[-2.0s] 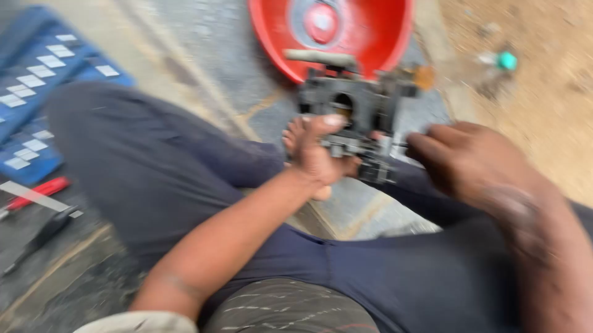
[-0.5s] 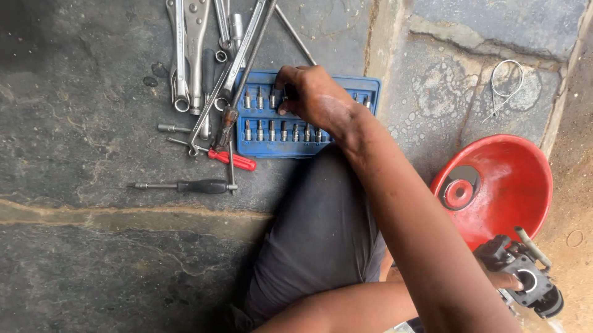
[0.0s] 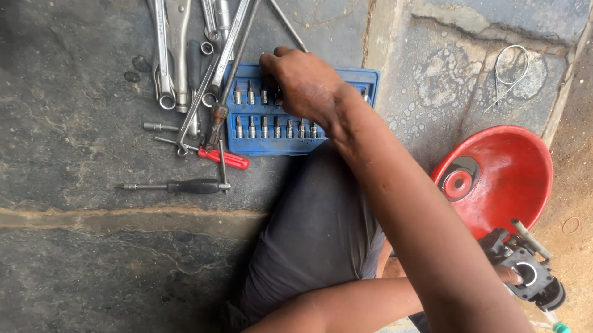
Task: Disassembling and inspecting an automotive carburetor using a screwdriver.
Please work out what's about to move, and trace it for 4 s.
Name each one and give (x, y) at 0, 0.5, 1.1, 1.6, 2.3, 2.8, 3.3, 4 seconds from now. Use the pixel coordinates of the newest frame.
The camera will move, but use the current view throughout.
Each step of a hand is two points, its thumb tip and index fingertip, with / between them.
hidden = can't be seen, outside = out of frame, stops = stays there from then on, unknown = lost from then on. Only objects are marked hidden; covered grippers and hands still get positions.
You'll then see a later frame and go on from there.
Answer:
metal carburetor (throttle body): (524, 268) (525, 263) (525, 256) (463, 210) (519, 275) (518, 275) (516, 275) (508, 268)
small chrome bit socket: hidden (294, 92) hidden hidden outside stops
left hand: (398, 258)/(406, 245) (384, 262)/(395, 249) (417, 196)/(428, 185) (440, 205)/(457, 201) (506, 265)/(534, 274) (506, 268)/(531, 267) (506, 271)/(529, 263) (493, 263)/(516, 260)
right hand: (288, 89)/(267, 69) (305, 97)/(287, 76) (301, 101)/(295, 94) (361, 211)/(334, 181) outside outside outside outside

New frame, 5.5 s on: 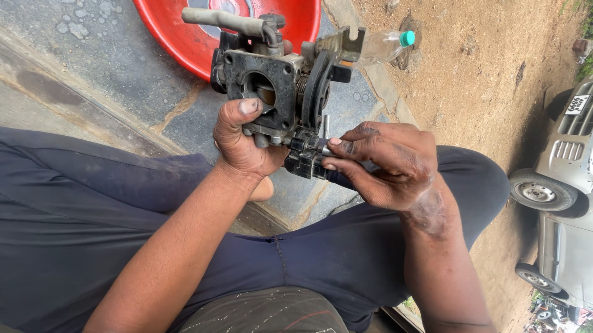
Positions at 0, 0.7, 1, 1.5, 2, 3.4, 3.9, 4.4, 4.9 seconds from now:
metal carburetor (throttle body): (274, 88) (271, 101) (267, 98) (268, 98) (267, 96) (270, 95) (278, 102) (273, 112) (273, 112)
small chrome bit socket: (329, 151) (344, 151) (334, 155) (332, 155) (329, 152) (325, 149) (325, 160) (344, 162) (343, 149)
left hand: (250, 108)/(283, 70) (236, 119)/(272, 42) (235, 118)/(276, 58) (238, 116)/(282, 58) (235, 110)/(286, 91) (241, 109)/(285, 61) (244, 110)/(289, 61) (232, 109)/(288, 105) (235, 116)/(295, 102)
right hand: (326, 161)/(340, 151) (355, 157)/(355, 137) (345, 166)/(345, 146) (341, 169)/(342, 146) (340, 168)/(339, 146) (334, 163)/(331, 143) (333, 173)/(331, 151) (342, 172)/(347, 152) (363, 161)/(355, 148)

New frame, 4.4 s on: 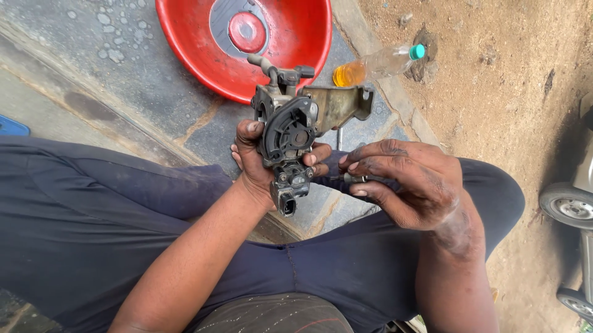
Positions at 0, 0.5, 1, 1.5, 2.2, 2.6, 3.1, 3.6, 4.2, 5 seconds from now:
metal carburetor (throttle body): (289, 130) (289, 130) (297, 112) (311, 105) (315, 106) (320, 111) (322, 120) (323, 123) (322, 124) (319, 128)
small chrome bit socket: (353, 178) (352, 166) hidden hidden (379, 155) (383, 136) hidden hidden hidden hidden
left hand: (252, 127)/(303, 124) (255, 134)/(309, 121) (268, 117)/(292, 101) (278, 114)/(289, 112) (320, 121)/(309, 100) (318, 116)/(311, 109) (330, 122)/(320, 104) (329, 122)/(321, 109) (332, 123)/(321, 112) (326, 124)/(320, 115)
right hand: (351, 186)/(356, 168) (371, 177)/(363, 165) (397, 163)/(389, 148) (390, 163)/(380, 145) (376, 161)/(376, 143) (372, 145)/(388, 126) (351, 135)/(345, 113) (351, 139)/(346, 116) (345, 145)/(342, 124) (345, 140)/(343, 121)

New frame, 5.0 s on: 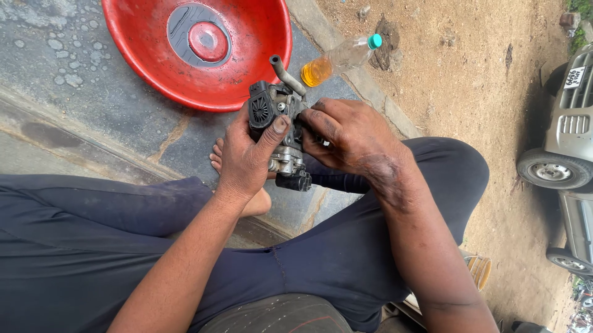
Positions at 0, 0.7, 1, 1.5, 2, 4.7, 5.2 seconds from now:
metal carburetor (throttle body): (281, 127) (284, 128) (283, 126) (283, 128) (282, 126) (235, 37) (269, 33)
small chrome bit socket: hidden (322, 130) (324, 130) hidden hidden outside outside
left hand: (285, 122)/(282, 113) (280, 120)/(284, 113) (276, 115)/(280, 106) (293, 128)/(284, 114) (290, 131)/(282, 116) (231, 32)/(269, 58) (262, 27)/(276, 38)
right hand: (309, 135)/(303, 117) (327, 137)/(321, 124) (328, 136)/(322, 119) (314, 147)/(303, 124) (313, 146)/(303, 123) outside outside

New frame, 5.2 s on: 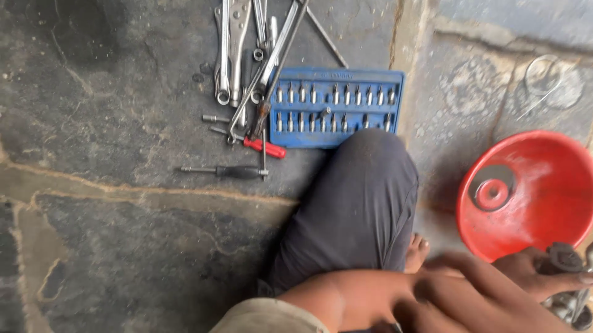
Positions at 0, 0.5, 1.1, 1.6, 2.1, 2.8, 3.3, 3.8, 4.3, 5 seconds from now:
metal carburetor (throttle body): (565, 282) (553, 262) (532, 287) (525, 285) (515, 282) (522, 277) (520, 287) (528, 297) (526, 291) (529, 286)
red-handled screwdriver: (257, 145) (257, 145) (246, 140) (245, 163) outside outside outside outside outside outside
left hand: (580, 284)/(553, 281) (569, 275)/(542, 287) (563, 287)/(525, 280) (562, 278)/(534, 286) (523, 268)/(523, 260) (534, 265)/(521, 262) (534, 274)/(517, 273) (550, 292)/(523, 284) (549, 289)/(516, 283) (553, 282)/(522, 274)
right hand: (388, 323)/(413, 304) outside (282, 165)/(265, 156) (277, 183)/(251, 163) outside outside outside/(587, 328) outside/(590, 330) outside/(573, 326) outside/(531, 327)

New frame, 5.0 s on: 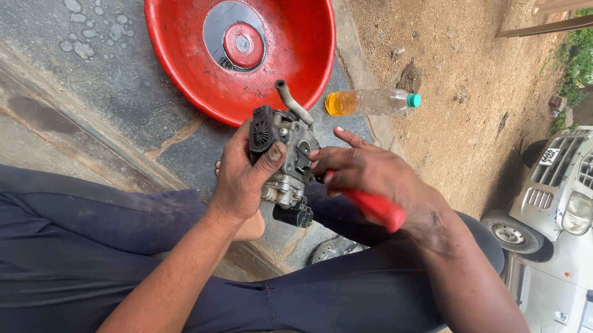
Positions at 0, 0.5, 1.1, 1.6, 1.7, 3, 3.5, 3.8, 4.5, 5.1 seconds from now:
red-handled screwdriver: (369, 203) (364, 199) (366, 164) (367, 191) (357, 213) (382, 184) (372, 172) (390, 177) (424, 202) (356, 220)
left hand: (285, 149)/(285, 138) (282, 153)/(280, 138) (296, 169)/(284, 153) (289, 164)/(285, 144) (280, 157)/(281, 136) (289, 162)/(286, 144) (286, 159)/(288, 135) (271, 173)/(285, 128) (277, 151)/(288, 141) (250, 151)/(275, 134)
right hand: (335, 195)/(327, 188) (333, 201)/(327, 183) (337, 177)/(338, 158) (328, 191)/(332, 176) (328, 199)/(322, 186) (349, 189)/(349, 171) (344, 184)/(340, 165) (354, 193)/(355, 171) (372, 214)/(391, 186) (323, 206)/(324, 199)

